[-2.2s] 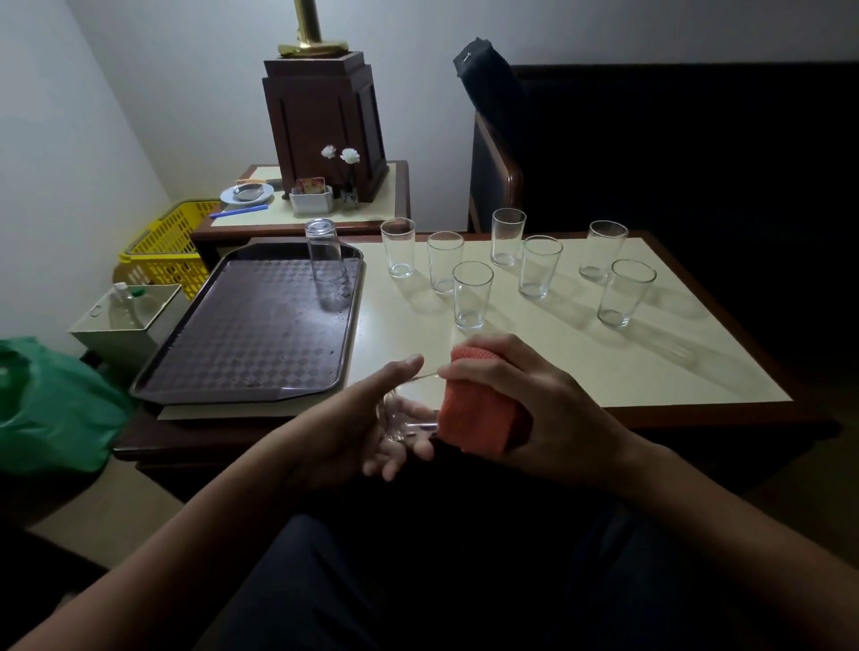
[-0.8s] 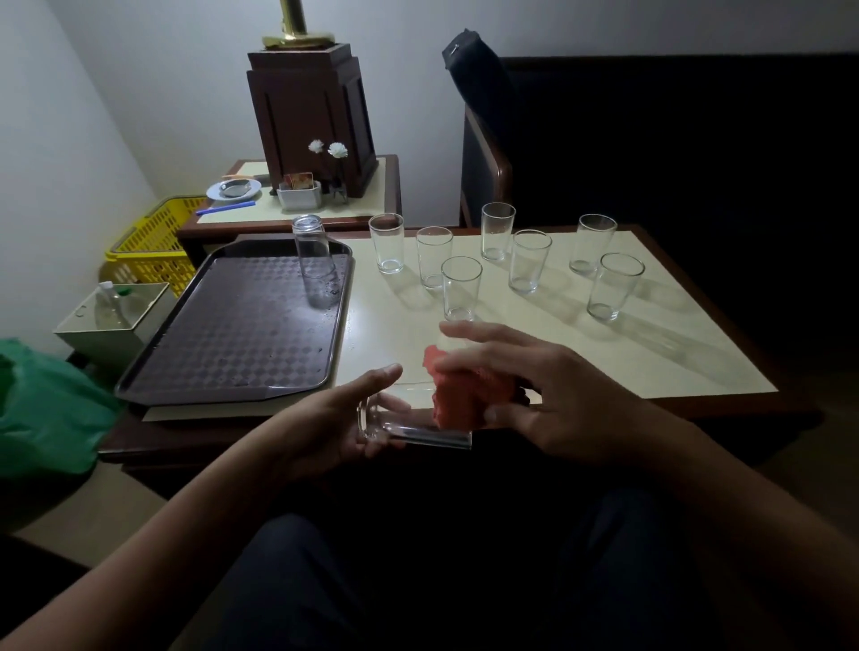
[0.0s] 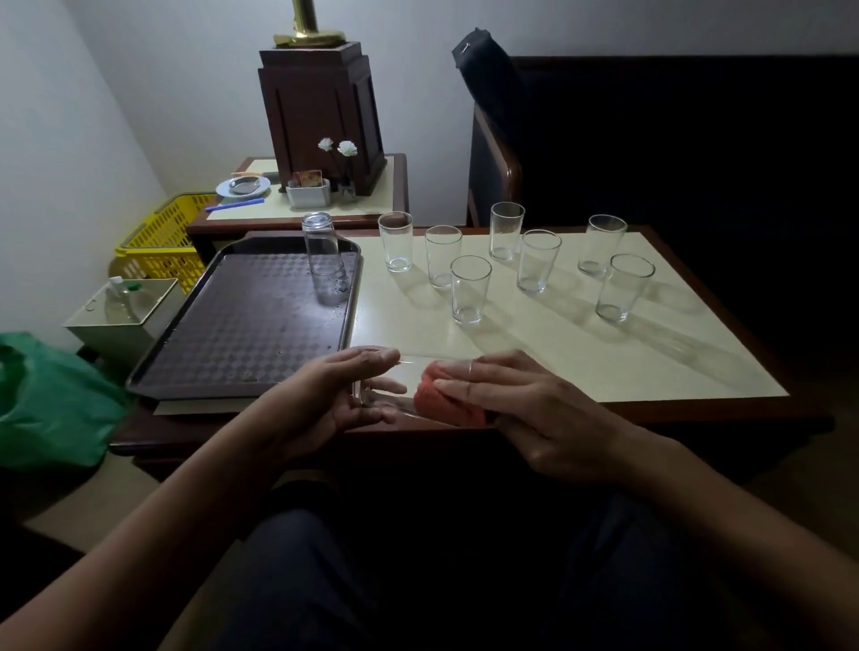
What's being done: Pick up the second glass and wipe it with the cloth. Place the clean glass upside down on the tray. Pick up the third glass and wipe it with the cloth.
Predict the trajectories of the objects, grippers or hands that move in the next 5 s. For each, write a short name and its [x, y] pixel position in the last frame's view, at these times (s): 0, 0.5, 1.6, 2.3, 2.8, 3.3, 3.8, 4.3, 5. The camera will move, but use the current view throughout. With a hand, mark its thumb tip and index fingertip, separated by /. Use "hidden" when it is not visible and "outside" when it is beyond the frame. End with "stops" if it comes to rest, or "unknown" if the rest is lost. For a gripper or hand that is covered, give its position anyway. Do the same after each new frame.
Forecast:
red cloth: [447, 397] [478, 380] [455, 394] [439, 424] [490, 350] [437, 325] [419, 314] [445, 312] [560, 284]
clear drinking glass: [416, 389] [452, 378] [405, 386] [404, 401] [377, 371] [271, 270] [272, 243] stops
clear drinking glass: [468, 289] [468, 289] [468, 289] [468, 289] [468, 289] [468, 289] [468, 289] [468, 289] [486, 303]
left hand: [395, 356]/[406, 362] [426, 404]/[428, 349] [402, 341]/[424, 359] [386, 335]/[423, 379] [397, 380]/[372, 354] [285, 277]/[259, 249] [282, 244]/[261, 213] [332, 281]/[319, 258] [495, 334]/[486, 289]
right hand: [491, 410]/[439, 376] [504, 370]/[486, 391] [442, 393]/[454, 364] [432, 438]/[429, 412] [492, 343]/[503, 316] [440, 323]/[439, 299] [423, 318]/[417, 295] [448, 310]/[449, 280] [569, 278]/[574, 257]

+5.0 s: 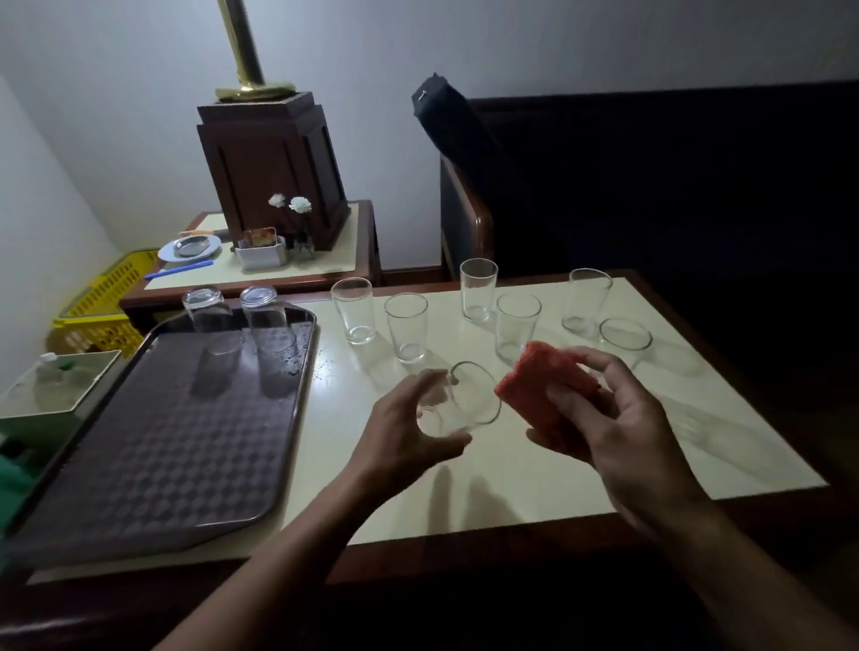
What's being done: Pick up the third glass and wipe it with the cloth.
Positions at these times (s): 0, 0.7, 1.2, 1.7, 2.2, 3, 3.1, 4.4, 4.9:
red cloth: [544, 389] [409, 559] [360, 610] [352, 598] [360, 588] [369, 596] [369, 605] [407, 598] [409, 572]
clear drinking glass: [456, 400] [419, 542] [384, 608] [370, 603] [377, 579] [381, 589] [376, 592] [389, 588] [389, 582]
left hand: [469, 441]/[455, 383] [381, 501]/[421, 503] [375, 649]/[369, 543] outside/[343, 541] [369, 639]/[363, 509] [381, 631]/[379, 532] [350, 559]/[409, 553] [362, 572]/[394, 550] [355, 560]/[385, 532]
right hand: [554, 382]/[558, 354] [467, 544]/[450, 523] outside/[368, 568] [428, 650]/[372, 556] [439, 630]/[378, 559] [438, 612]/[385, 558] [438, 633]/[379, 590] [433, 641]/[417, 587] [443, 649]/[439, 565]

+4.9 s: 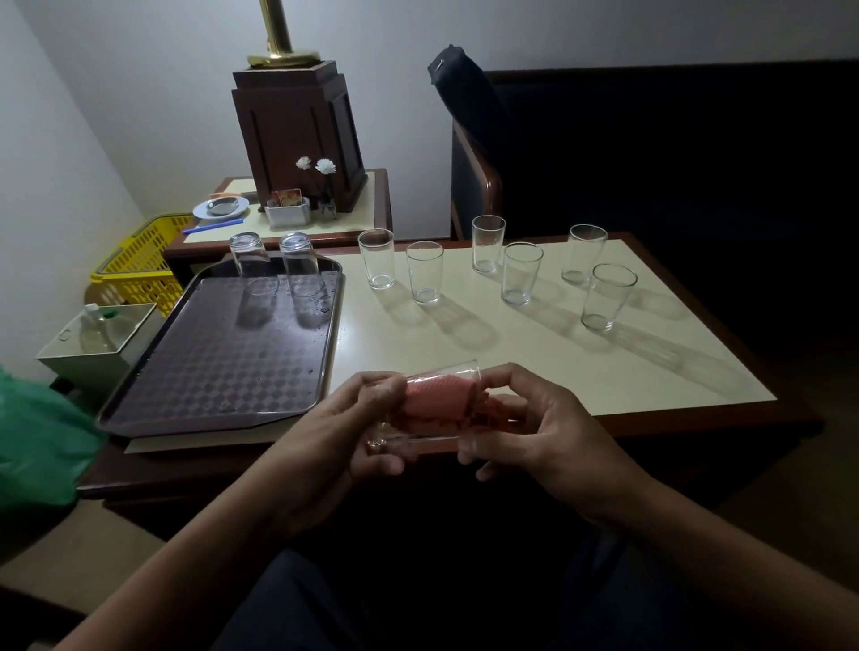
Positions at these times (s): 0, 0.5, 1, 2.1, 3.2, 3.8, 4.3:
red cloth: [440, 401] [442, 410] [494, 345] [480, 423] [491, 422] [449, 443] [496, 412]
clear drinking glass: [425, 409] [423, 415] [400, 398] [419, 443] [438, 423] [427, 460] [425, 442]
left hand: [403, 387]/[420, 384] [419, 414]/[427, 396] [393, 402]/[390, 376] [415, 408]/[407, 425] [407, 415]/[419, 390] [418, 399]/[422, 439] [408, 394]/[405, 418]
right hand: [464, 448]/[462, 398] [462, 443]/[455, 401] [523, 365]/[518, 344] [485, 445]/[460, 381] [481, 409]/[482, 381] [474, 433]/[451, 420] [507, 390]/[484, 376]

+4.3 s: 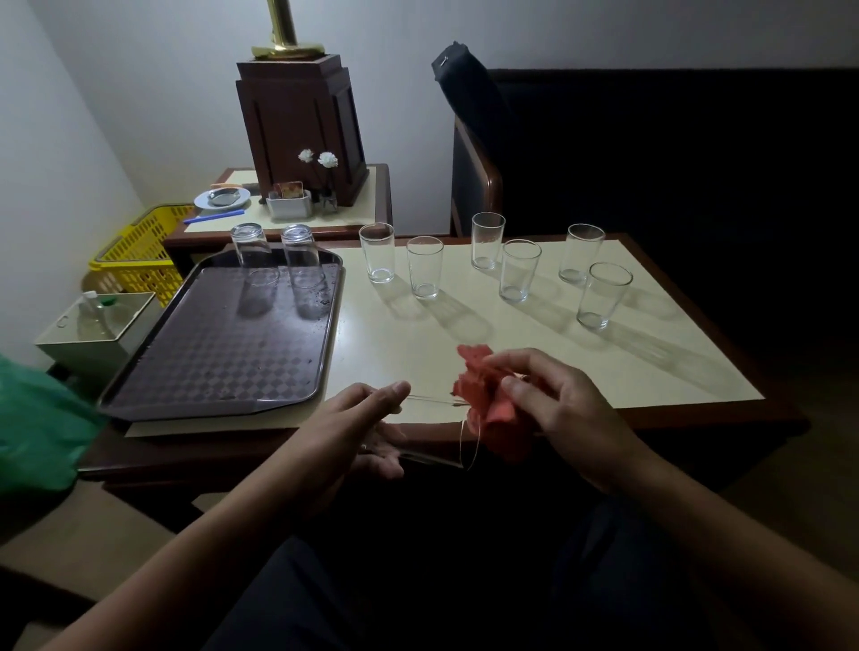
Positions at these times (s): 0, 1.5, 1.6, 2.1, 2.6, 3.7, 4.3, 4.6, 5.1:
red cloth: [491, 401] [462, 412] [471, 411] [454, 437] [439, 435] [446, 441] [443, 412] [451, 453] [445, 423]
clear drinking glass: [421, 430] [415, 414] [425, 409] [414, 431] [405, 439] [406, 428] [403, 421] [406, 406] [401, 424]
left hand: [406, 382]/[402, 406] [400, 388]/[406, 389] [406, 400]/[409, 383] [402, 375]/[410, 409] [399, 388]/[417, 441] [393, 380]/[410, 411] [402, 370]/[418, 407] [404, 386]/[417, 382] [405, 371]/[420, 402]
right hand: [502, 381]/[481, 366] [459, 433]/[474, 354] [460, 443]/[463, 357] [454, 486]/[448, 399] [457, 476]/[431, 422] [450, 476]/[434, 430] [456, 455]/[433, 420] [452, 448]/[444, 385] [458, 456]/[435, 408]

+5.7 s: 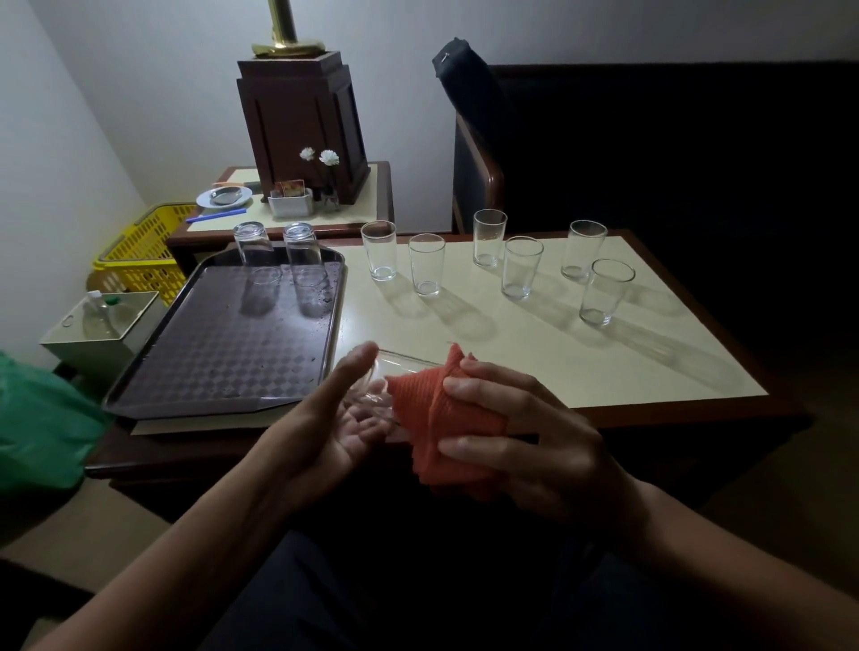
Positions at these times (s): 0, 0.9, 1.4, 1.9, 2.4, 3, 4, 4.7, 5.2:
red cloth: [450, 421] [486, 393] [471, 450] [473, 447] [475, 435] [481, 437] [479, 398] [492, 374] [490, 452]
clear drinking glass: [405, 389] [387, 421] [415, 428] [413, 402] [414, 409] [426, 399] [423, 389] [435, 399] [459, 419]
left hand: [379, 350]/[398, 370] [413, 458]/[394, 404] [447, 475]/[410, 380] [415, 394]/[412, 369] [405, 377]/[412, 403] [430, 412]/[422, 384] [406, 375]/[412, 395] [439, 424]/[413, 370] [440, 470]/[433, 382]
right hand: [466, 440]/[449, 422] [514, 364]/[487, 345] [476, 390]/[449, 373] [457, 435]/[447, 381] [458, 455]/[454, 374] [468, 436]/[463, 369] [484, 374]/[465, 340] [506, 367]/[473, 342] [483, 383]/[455, 438]

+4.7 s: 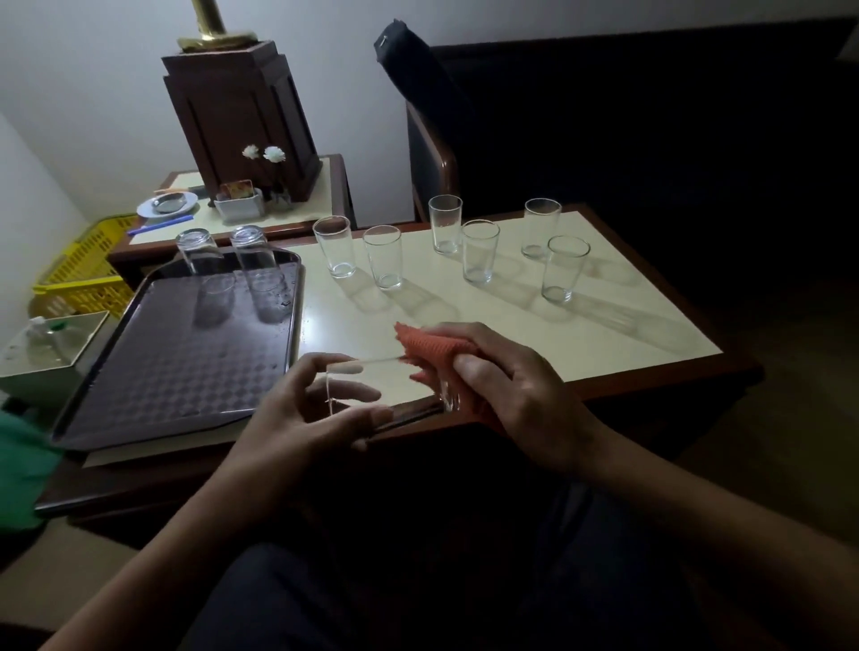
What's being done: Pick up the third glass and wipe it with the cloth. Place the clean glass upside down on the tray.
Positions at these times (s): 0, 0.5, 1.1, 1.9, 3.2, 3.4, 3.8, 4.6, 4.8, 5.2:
red cloth: [446, 365] [453, 443] [439, 416] [432, 415] [412, 373] [425, 374] [427, 400] [337, 322] [328, 313] [331, 301]
clear drinking glass: [389, 397] [417, 414] [341, 382] [369, 405] [390, 426] [408, 420] [346, 386] [155, 298] [151, 281] [146, 267]
left hand: [394, 422]/[366, 369] [399, 469]/[386, 380] [336, 380]/[326, 344] [356, 392]/[359, 378] [384, 397]/[374, 411] [397, 440]/[381, 405] [357, 424]/[331, 372] [178, 291]/[132, 267] [168, 277]/[132, 253] [160, 260]/[113, 233]
right hand: [458, 356]/[424, 335] [441, 374]/[416, 434] [436, 385]/[409, 409] [433, 410]/[419, 380] [440, 397]/[402, 353] [448, 363]/[413, 360] [445, 380]/[423, 378] [345, 307]/[336, 297] [339, 299]/[328, 289] [332, 288]/[338, 282]

